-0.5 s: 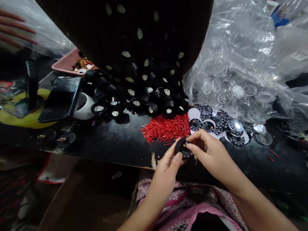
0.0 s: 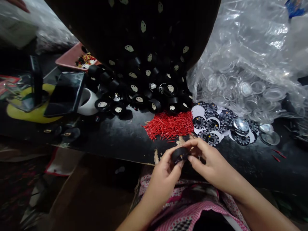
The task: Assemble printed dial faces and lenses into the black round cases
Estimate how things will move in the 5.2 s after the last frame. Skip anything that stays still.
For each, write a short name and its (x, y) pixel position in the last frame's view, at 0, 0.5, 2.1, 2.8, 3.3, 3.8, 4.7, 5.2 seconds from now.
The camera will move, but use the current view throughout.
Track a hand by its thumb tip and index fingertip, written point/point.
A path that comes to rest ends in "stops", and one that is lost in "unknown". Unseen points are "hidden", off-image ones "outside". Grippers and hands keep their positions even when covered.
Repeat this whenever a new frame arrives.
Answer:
black round case: (180, 155) (154, 151) hidden (161, 150) (165, 146) (169, 149) (176, 152) (178, 144)
printed dial face: (181, 157) (157, 152) hidden (162, 150) (166, 146) hidden hidden (180, 146)
left hand: (183, 159)/(183, 148) (154, 148)/(157, 142) unknown
right hand: (189, 155)/(183, 148) (171, 144)/(174, 146) (256, 152)/(259, 159) (181, 139)/(182, 142) (182, 146)/(183, 149) (181, 148)/(180, 151) (183, 155)/(182, 164) (186, 148)/(183, 148)

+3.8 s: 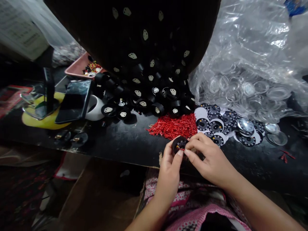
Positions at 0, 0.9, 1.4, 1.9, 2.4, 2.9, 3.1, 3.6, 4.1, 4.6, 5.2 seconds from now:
black round case: (175, 152) (182, 156) (183, 147) (187, 146) (188, 145) (192, 158) (191, 159) hidden hidden hidden hidden
black round case: hidden hidden hidden hidden hidden hidden hidden hidden (142, 111) (180, 149) (188, 145)
printed dial face: hidden hidden (185, 149) (187, 147) (188, 145) (193, 158) (192, 159) hidden hidden hidden hidden
printed dial face: hidden hidden hidden hidden hidden hidden hidden hidden (217, 142) (216, 134) (191, 145)
red gauge needle: (182, 150) (184, 149) (185, 149) (190, 149) (188, 144) hidden hidden hidden hidden hidden hidden
clear round lens: hidden hidden hidden hidden (201, 134) (193, 158) (192, 159) hidden hidden hidden hidden
right hand: (187, 151)/(186, 154) (189, 158)/(188, 167) (191, 151)/(189, 151) (193, 147)/(194, 152) (204, 129)/(197, 123) (195, 136)/(196, 151) (195, 138)/(195, 154) (174, 157)/(181, 167) (210, 145)/(208, 132) (209, 135)/(209, 133) (193, 140)/(196, 141)

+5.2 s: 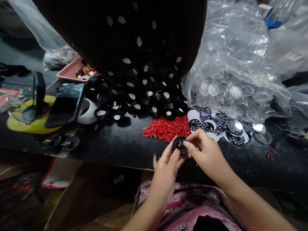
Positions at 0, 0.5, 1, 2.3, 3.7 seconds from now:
black round case: (180, 146) (180, 152) (163, 155) (177, 149) (179, 150)
printed dial face: (182, 146) (181, 152) (163, 156) (178, 149) (181, 151)
left hand: (179, 147)/(179, 138) (183, 155)/(181, 144) (162, 154)/(161, 150) (179, 153)/(177, 148) (176, 151)/(175, 141)
right hand: (184, 142)/(187, 142) (188, 150)/(185, 145) (183, 140)/(184, 143) (182, 152)/(184, 159) (191, 133)/(190, 136)

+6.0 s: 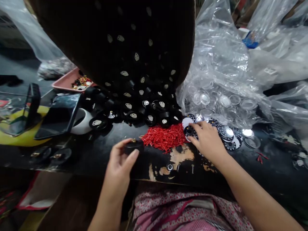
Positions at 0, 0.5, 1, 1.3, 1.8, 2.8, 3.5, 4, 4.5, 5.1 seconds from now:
black round case: (134, 147) (165, 163) (171, 149) (178, 151) (183, 155) (149, 162) (161, 162) (166, 155) (173, 156) (176, 158)
printed dial face: (190, 132) (196, 129) (191, 146) (183, 152) (185, 157) (151, 162) (163, 162) (167, 154) (175, 156) (177, 157)
left hand: (136, 148)/(130, 140) (156, 155)/(165, 153) (164, 146)/(171, 140) (176, 152)/(178, 143) (181, 157)/(181, 146) (151, 160)/(152, 154) (162, 160)/(163, 152) (170, 156)/(168, 148) (176, 159)/(174, 153) (177, 161)/(175, 154)
right hand: (190, 136)/(191, 126) (200, 127)/(199, 128) (193, 142)/(190, 142) (184, 147)/(184, 146) (185, 150)/(188, 149) (170, 148)/(172, 150) (174, 157)/(178, 158) (176, 159)/(175, 164) (180, 158)/(182, 166) (181, 162)/(188, 172)

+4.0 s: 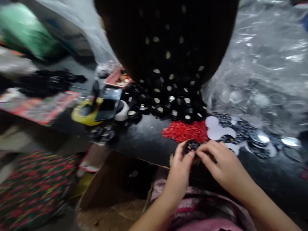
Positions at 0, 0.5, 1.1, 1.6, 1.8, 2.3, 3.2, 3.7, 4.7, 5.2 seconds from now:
black round case: (192, 148) (198, 151) (200, 153) (201, 152) (202, 152) (205, 150) (201, 164) hidden hidden hidden
black round case: (175, 114) (175, 114) (175, 114) (175, 114) (175, 114) (175, 114) (175, 114) (167, 115) (195, 146) (201, 147)
printed dial face: (193, 148) (200, 151) (201, 152) (201, 153) (204, 153) (205, 150) hidden hidden hidden hidden
printed dial face: hidden hidden hidden hidden hidden hidden hidden hidden (229, 144) (209, 149)
clear round lens: hidden hidden hidden hidden hidden (220, 137) (202, 166) hidden hidden hidden
left hand: (195, 150)/(192, 143) (201, 154)/(199, 148) (201, 156)/(200, 149) (198, 150)/(201, 146) (201, 151)/(200, 144) (198, 145)/(205, 144) (201, 170)/(200, 158) (172, 120)/(170, 114) (192, 143)/(195, 140) (195, 143)/(198, 137)
right hand: (202, 154)/(200, 159) (205, 154)/(207, 161) (206, 158)/(213, 168) (207, 152)/(205, 157) (209, 150)/(209, 154) (225, 135)/(219, 129) (207, 147)/(208, 160) (201, 156)/(202, 164) (217, 142)/(216, 142) (214, 144)/(212, 148)

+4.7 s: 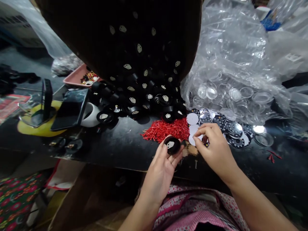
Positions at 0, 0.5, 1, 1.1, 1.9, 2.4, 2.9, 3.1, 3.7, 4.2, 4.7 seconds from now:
black round case: (172, 146) (178, 145) (183, 150) (184, 154) (171, 144) (172, 143) (176, 146) (176, 149) (176, 147) (179, 147) (181, 146)
printed dial face: (204, 139) (186, 147) (185, 152) (184, 155) (172, 144) (173, 143) (178, 148) (178, 148) (177, 148) (179, 147) (181, 146)
left hand: (168, 143)/(173, 139) (171, 143)/(175, 135) (185, 154)/(183, 142) (187, 156)/(186, 146) (170, 143)/(170, 137) (172, 144)/(168, 135) (180, 150)/(177, 143) (180, 152)/(177, 146) (179, 153)/(177, 140) (181, 151)/(178, 140) (175, 144)/(179, 139)
right hand: (194, 138)/(193, 138) (189, 142)/(189, 145) (186, 147)/(193, 148) (189, 151)/(190, 148) (184, 141)/(186, 143) (182, 147)/(182, 152) (184, 149)/(185, 155) (184, 151)/(187, 158) (184, 151)/(183, 153) (185, 149)/(186, 154) (204, 122)/(201, 116)

